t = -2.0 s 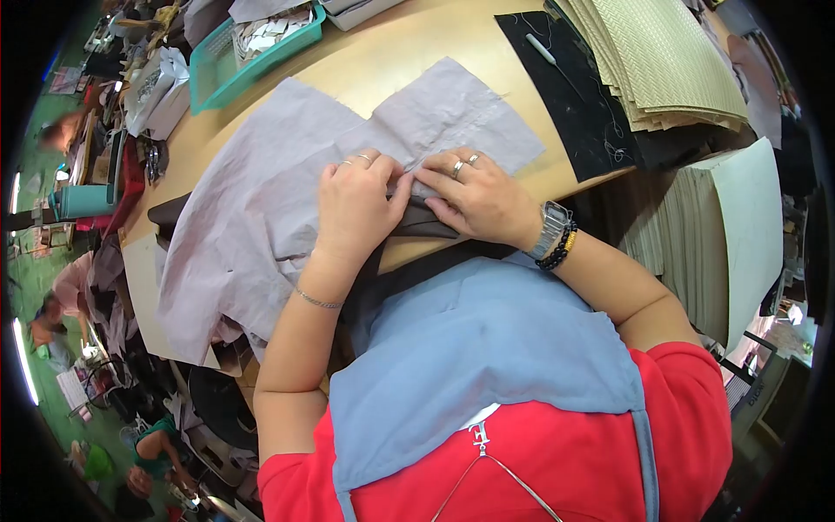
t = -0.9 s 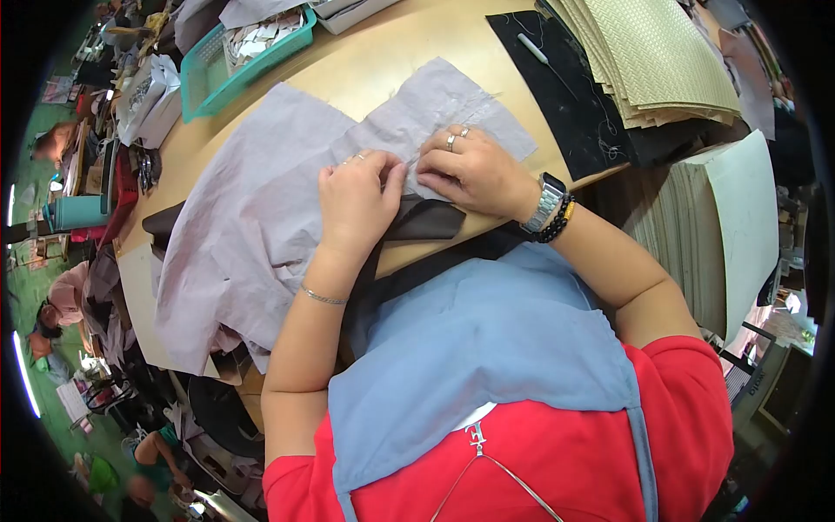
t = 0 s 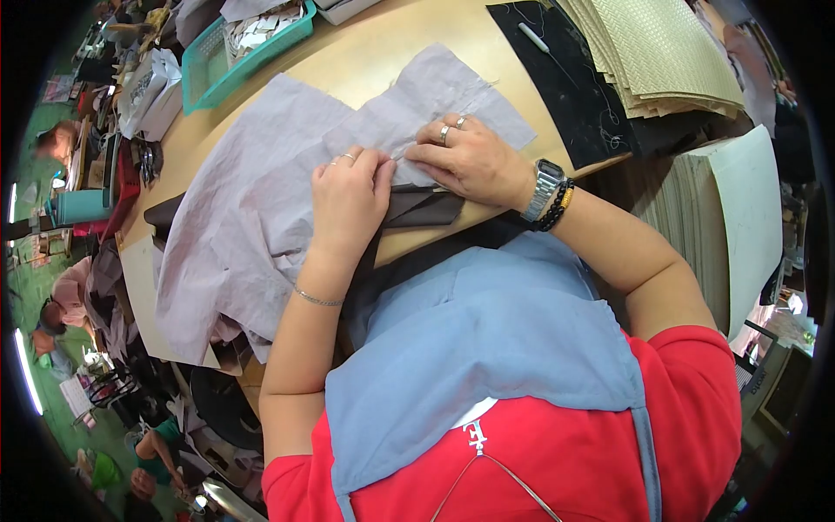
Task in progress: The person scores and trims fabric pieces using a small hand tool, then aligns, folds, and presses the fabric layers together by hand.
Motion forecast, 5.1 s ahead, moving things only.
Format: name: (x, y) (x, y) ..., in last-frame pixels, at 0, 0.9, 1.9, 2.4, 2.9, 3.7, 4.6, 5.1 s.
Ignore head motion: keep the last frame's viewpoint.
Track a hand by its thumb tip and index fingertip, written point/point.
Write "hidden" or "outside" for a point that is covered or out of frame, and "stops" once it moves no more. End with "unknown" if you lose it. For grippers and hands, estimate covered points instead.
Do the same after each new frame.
lilac and dark brown sewn fabric piece: (300, 183) (298, 185) (286, 192) (286, 197) (284, 195) (306, 184) (291, 171) (290, 167)
left hand: (389, 161)/(380, 161) (385, 172)/(371, 162) (367, 176)/(359, 174) (367, 202)/(362, 191) (362, 202)/(361, 190) (424, 210)/(405, 181) (320, 140)/(336, 126) (397, 179)/(402, 176)
right hand: (421, 168)/(415, 156) (426, 170)/(402, 158) (417, 182)/(388, 168) (413, 184)/(374, 173) (416, 188)/(385, 176) (484, 124)/(480, 95) (385, 99)/(373, 91) (398, 80)/(387, 75)

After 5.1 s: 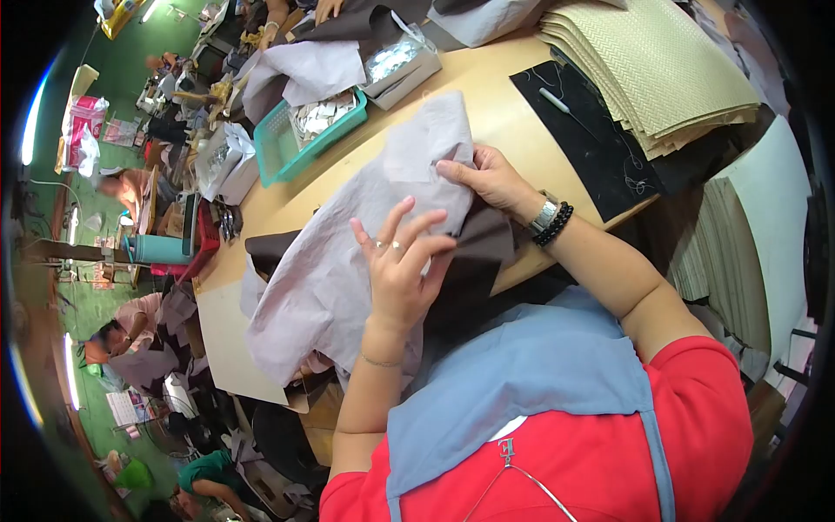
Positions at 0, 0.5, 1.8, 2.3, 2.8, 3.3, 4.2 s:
lilac and dark brown sewn fabric piece: (359, 241) (358, 238) (425, 195) (437, 221) stops
left hand: (445, 250)/(448, 247) (427, 233)/(415, 227) (371, 218)/(360, 202) (446, 267)/(432, 231) (452, 257)/(440, 229) (455, 267)/(444, 227) (434, 254)/(419, 231)
right hand: (439, 166)/(431, 160) (415, 218)/(411, 202) (429, 192)/(429, 186) (455, 195)/(452, 200) (484, 229)/(458, 210) (466, 240)/(456, 209) (458, 240)/(448, 227)

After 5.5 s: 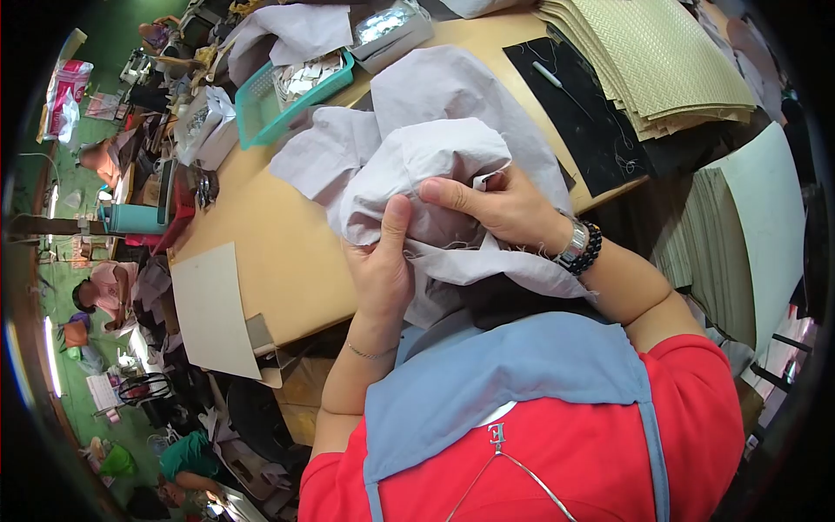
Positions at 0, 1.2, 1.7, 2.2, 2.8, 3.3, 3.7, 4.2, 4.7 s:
left hand: (397, 202)/(389, 176) (380, 213)/(400, 185) (385, 207)/(354, 172) (376, 201)/(367, 175) (375, 203)/(352, 167) (379, 193)/(357, 163) (381, 199)/(356, 163) (381, 194)/(348, 161) (427, 217)/(408, 179)
right hand: (431, 193)/(418, 172) (445, 234)/(431, 199) (422, 183)/(409, 143) (426, 234)/(406, 177) (422, 184)/(408, 147) (407, 167)/(402, 160) (410, 182)/(419, 184) (424, 192)/(414, 173) (425, 168)/(414, 151)

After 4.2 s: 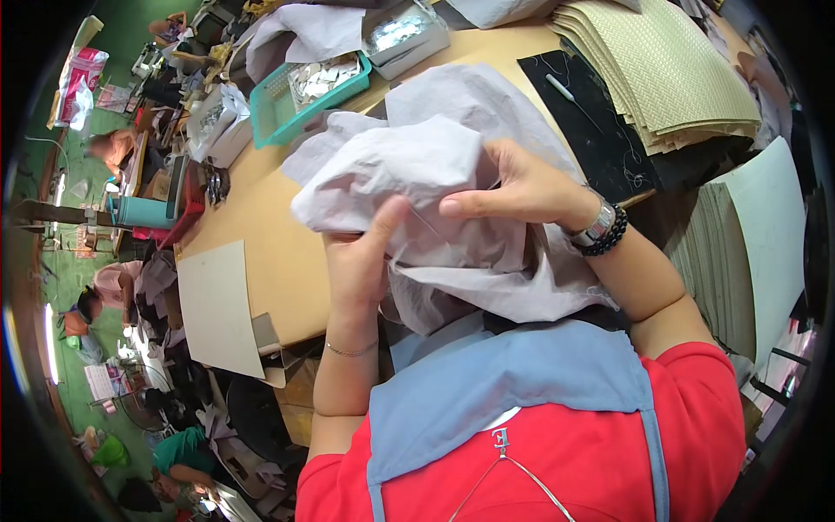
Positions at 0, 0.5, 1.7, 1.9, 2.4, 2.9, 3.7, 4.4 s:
lilac and dark brown sewn fabric piece: (431, 189) (430, 187) (432, 167) (458, 155) (475, 185) (476, 192) (501, 162) hidden
left hand: (399, 199)/(367, 165) (443, 223)/(425, 186) (369, 237)/(444, 173) (544, 270)/(509, 187) (472, 171)/(445, 135) (457, 177)/(452, 169) (398, 173)/(392, 153) (384, 182)/(377, 169)
right hand: (443, 199)/(432, 180) (445, 176)/(433, 159) (466, 258)/(460, 155) (498, 188)/(481, 157) (514, 176)/(497, 149) (508, 175)/(497, 148) (530, 153)/(519, 130) unknown

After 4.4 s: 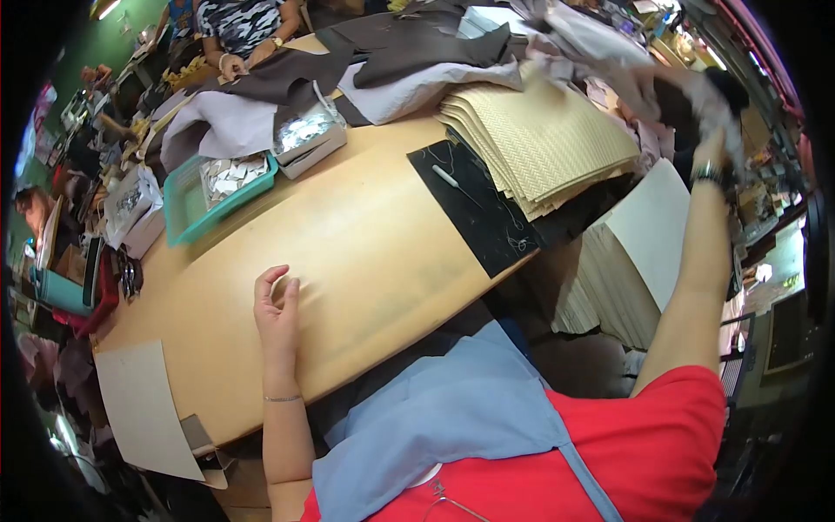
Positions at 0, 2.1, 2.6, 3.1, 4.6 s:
lilac and dark brown sewn fabric piece: (659, 85) (648, 167) stops
lilac and dark brown sewn fabric piece: hidden (216, 336) (267, 309) (274, 315) (283, 289)
gray-handled pointed hand tool: (453, 183) (442, 183) (462, 173) (397, 214) (444, 172)
left hand: (294, 282)/(286, 269) (117, 381)/(106, 359) (327, 328)/(316, 298) (260, 318)/(279, 290) (396, 239)/(408, 227)
right hand: (711, 119)/(706, 128) (451, 187)/(456, 183) (446, 155)/(433, 154) (374, 257)/(386, 221) (414, 182)/(439, 176)

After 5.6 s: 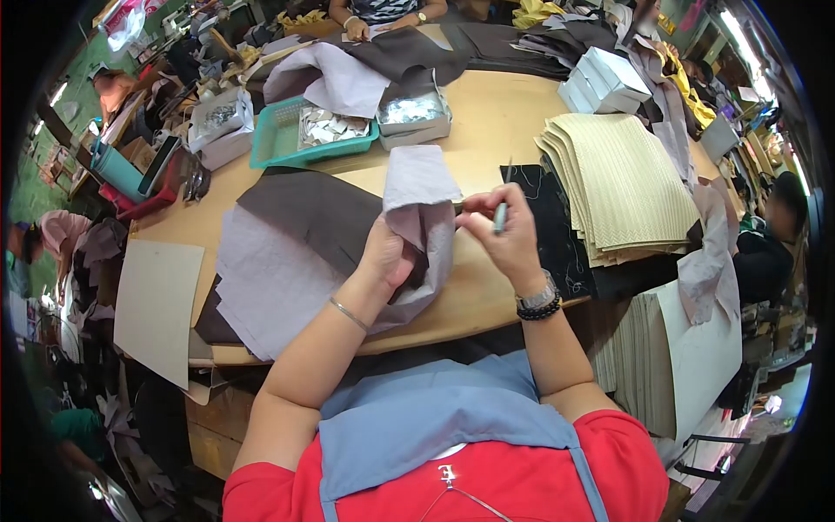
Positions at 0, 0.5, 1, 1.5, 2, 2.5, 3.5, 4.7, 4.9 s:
lilac and dark brown sewn fabric piece: (333, 254) (331, 253) (327, 255) (292, 215) (156, 331) (250, 304) (337, 297) (374, 286) (375, 287)
gray-handled pointed hand tool: (502, 206) (512, 209) (518, 190) (365, 34) (377, 83) (385, 116) (438, 260) (447, 254) (455, 252)
left hand: (407, 195)/(421, 188) (378, 195)/(399, 187) (383, 189)/(399, 178) (221, 155)/(249, 121) (40, 317)/(35, 296) (252, 121)/(237, 97) (411, 264)/(393, 210) (397, 252)/(398, 248) (381, 241)/(372, 230)
right hand: (463, 217)/(488, 205) (470, 216)/(496, 204) (495, 199)/(507, 193) (274, 109)/(332, 53) unknown

